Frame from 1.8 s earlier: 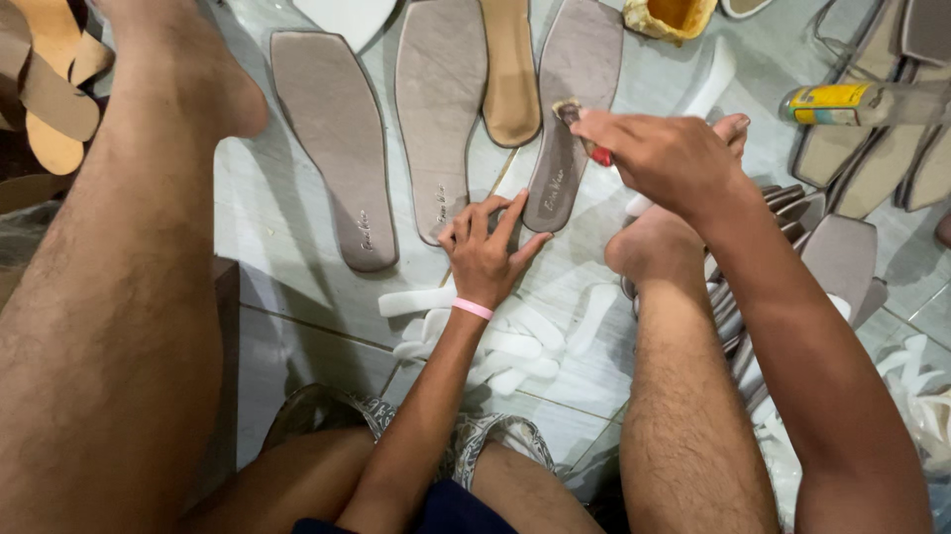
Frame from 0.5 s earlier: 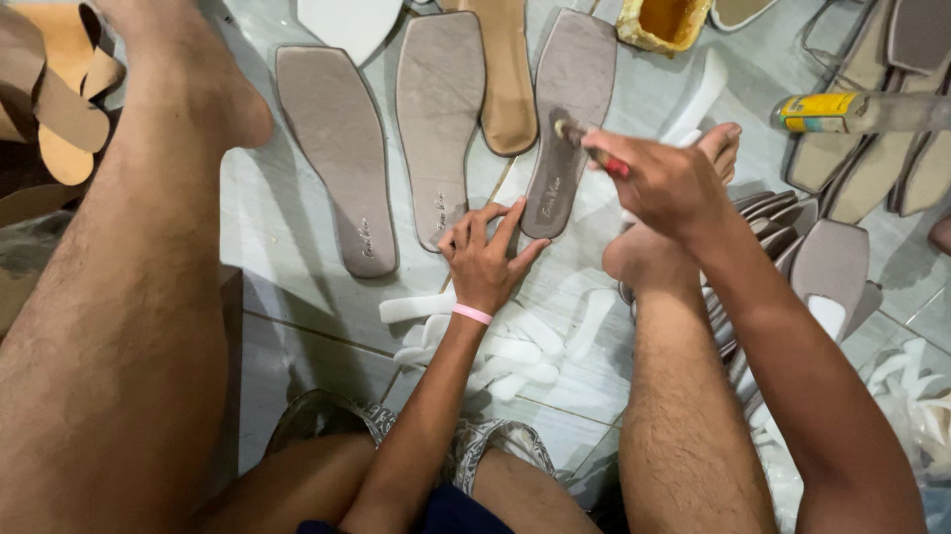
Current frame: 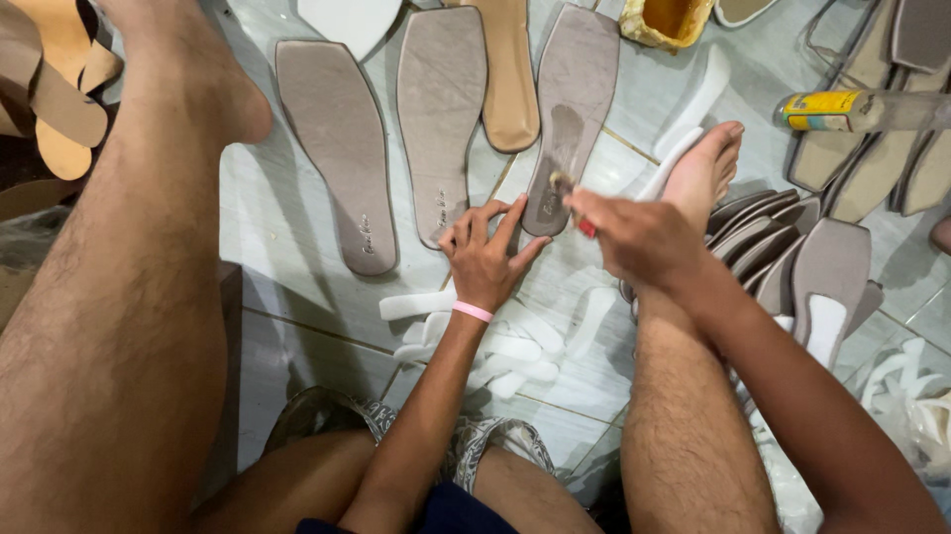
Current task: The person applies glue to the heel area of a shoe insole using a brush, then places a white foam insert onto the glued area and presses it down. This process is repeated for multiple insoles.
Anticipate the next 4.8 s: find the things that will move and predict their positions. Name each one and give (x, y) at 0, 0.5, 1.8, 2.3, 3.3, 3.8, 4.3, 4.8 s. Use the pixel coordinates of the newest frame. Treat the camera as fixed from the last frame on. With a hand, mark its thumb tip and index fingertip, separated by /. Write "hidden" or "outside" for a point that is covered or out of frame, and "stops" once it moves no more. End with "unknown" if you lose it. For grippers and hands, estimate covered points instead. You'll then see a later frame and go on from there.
red-handled glue brush: (574, 205) (567, 200) (565, 250) (582, 204) (737, 25) (698, 34) (680, 39) (680, 39)
white foam insert: (667, 163) (667, 163) (667, 163) (667, 163) (667, 163) (667, 163) (667, 163) (679, 182)
right hand: (594, 209)/(572, 190) (581, 228)/(567, 205) (587, 255)/(563, 236) (595, 216)/(571, 194) (765, 20)/(743, 23) (738, 7)/(732, 14) (722, 94)/(727, 90) (687, 166)/(700, 149)

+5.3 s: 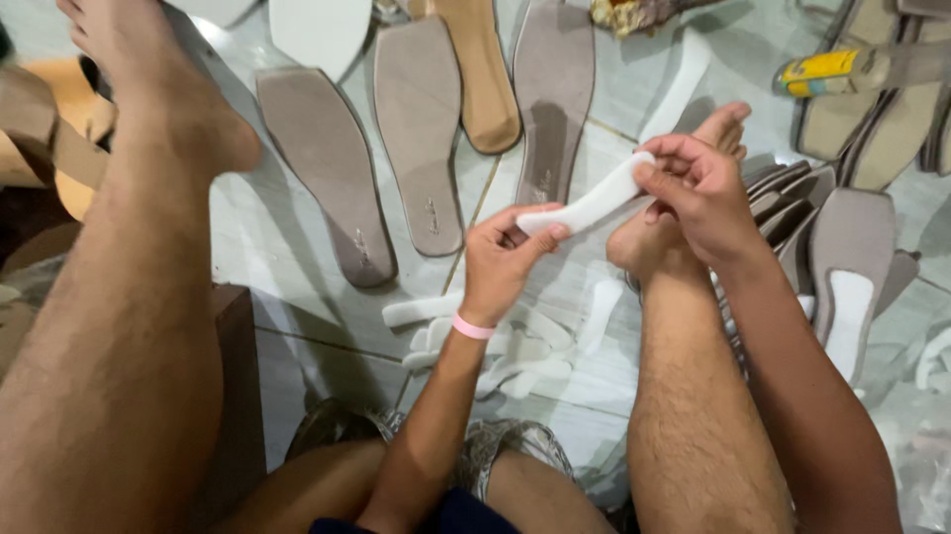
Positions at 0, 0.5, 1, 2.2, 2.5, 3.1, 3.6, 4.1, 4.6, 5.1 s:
white foam insert: (590, 203) (587, 272) (576, 165) (548, 166) (549, 167) (546, 167) (543, 165) (540, 162) stops
left hand: (559, 226)/(559, 205) (563, 264)/(570, 244) (535, 245)/(522, 222) (529, 256)/(539, 225) (530, 249)/(521, 235) (529, 255)/(543, 221) stops
right hand: (647, 170)/(642, 154) (600, 258)/(562, 214) (592, 140)/(590, 110) (555, 143)/(561, 112) (553, 143)/(559, 112) (549, 142)/(558, 112) (549, 141)/(555, 106) (544, 153)/(547, 108) (541, 150)/(528, 127) (549, 167)/(543, 123)

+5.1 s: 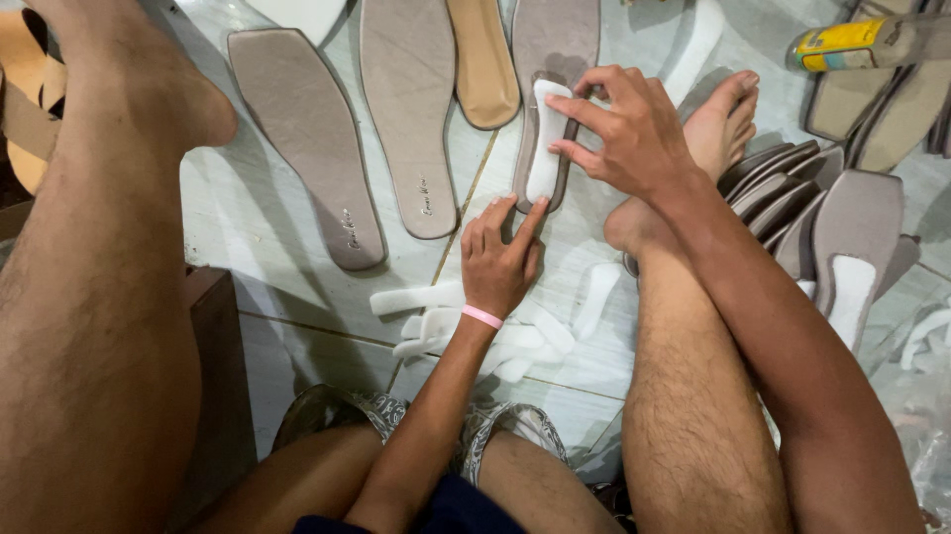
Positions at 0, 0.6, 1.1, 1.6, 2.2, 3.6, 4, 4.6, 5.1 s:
right hand: (558, 149)/(556, 102) (553, 192)/(547, 111) (557, 175)/(551, 107) (558, 179)/(564, 98) (562, 174)/(551, 119) (552, 157)/(552, 92) (554, 155)/(556, 88) (579, 145)/(568, 107) (591, 143)/(575, 104)

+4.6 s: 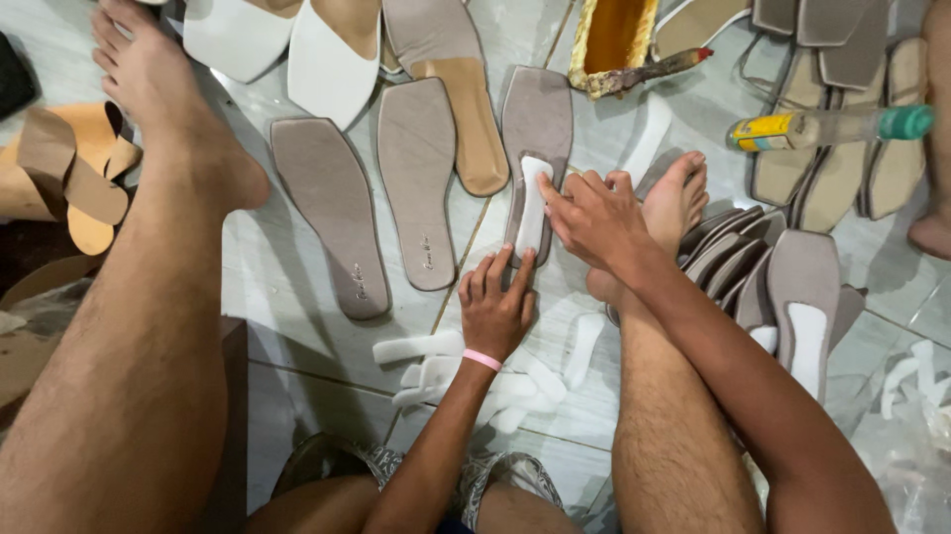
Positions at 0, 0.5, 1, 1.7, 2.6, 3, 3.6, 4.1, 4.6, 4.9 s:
white foam insert: (530, 208) (530, 208) (530, 208) (530, 208) (530, 208) (530, 208) (530, 208) (530, 208) (533, 216) (546, 262)
grey-beige insole: (533, 162) (533, 162) (533, 162) (533, 162) (533, 162) (533, 162) (533, 162) (533, 162) (533, 171) (546, 219)
left hand: (526, 290)/(530, 252) (527, 291)/(532, 254) (525, 289)/(530, 252) (525, 290)/(530, 254) (525, 292)/(529, 256) (526, 295)/(529, 256) (514, 282)/(501, 257) (523, 283)/(499, 246) (552, 273)/(492, 228) (568, 323)/(503, 270)
right hand: (556, 211)/(545, 180) (566, 209)/(550, 178) (536, 227)/(534, 172) (534, 234)/(530, 190) (559, 241)/(525, 220) (562, 222)/(545, 206) (566, 209)/(573, 172) (573, 204)/(580, 169) (561, 233)/(569, 190) (551, 254)/(556, 217)

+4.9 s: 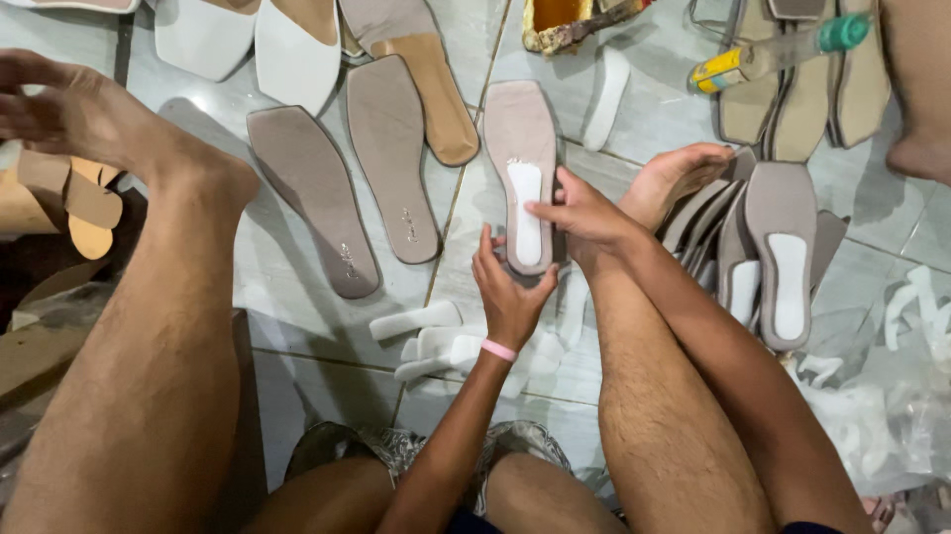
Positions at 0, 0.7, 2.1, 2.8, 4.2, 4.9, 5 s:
red-handled glue brush: (597, 22) (597, 22) (600, 8) (655, 14) outside outside outside
white foam insert: (526, 214) (531, 239) hidden (690, 240) stops
grey-beige insole: (523, 175) (521, 203) hidden (689, 209) stops
grey-beige insole: (392, 157) (391, 155) (491, 167) (499, 165) (493, 124) stops
left hand: (554, 268)/(483, 224) (457, 231)/(423, 217) (471, 200)/(439, 176) (473, 202)/(453, 181) (504, 217)/(498, 180) stops
right hand: (530, 205)/(532, 172) (544, 240)/(545, 198) outside/(631, 24) outside outside outside outside

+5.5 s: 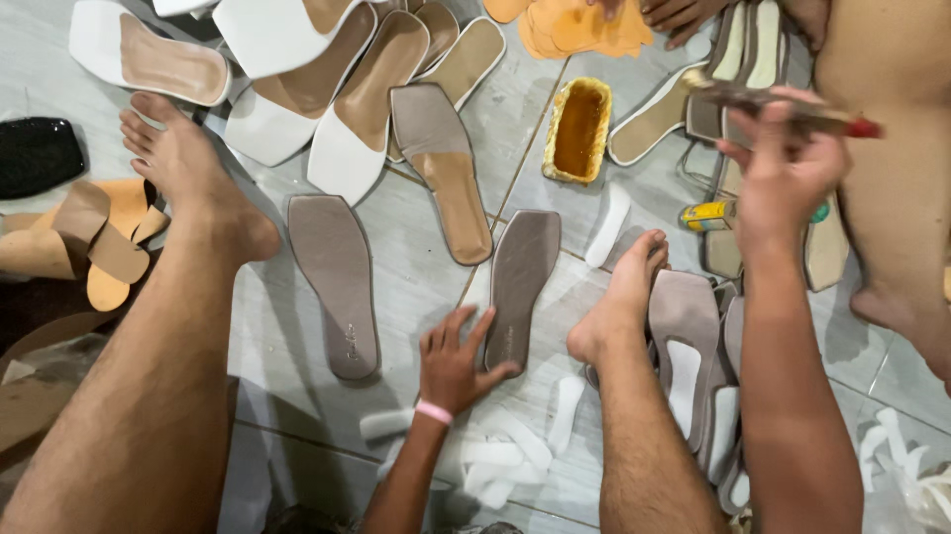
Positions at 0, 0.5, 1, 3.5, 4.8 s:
red-handled glue brush: (780, 107) (685, 208) (557, 285) (571, 274) (530, 297)
left hand: (515, 368)/(490, 312) (518, 353)/(496, 310) (524, 355)/(481, 305) (373, 213)/(305, 155) (517, 353)/(487, 321)
right hand: (777, 105)/(777, 96) (681, 208)/(677, 200) (547, 291)/(549, 275) (563, 275)/(569, 261) (526, 313)/(524, 292)

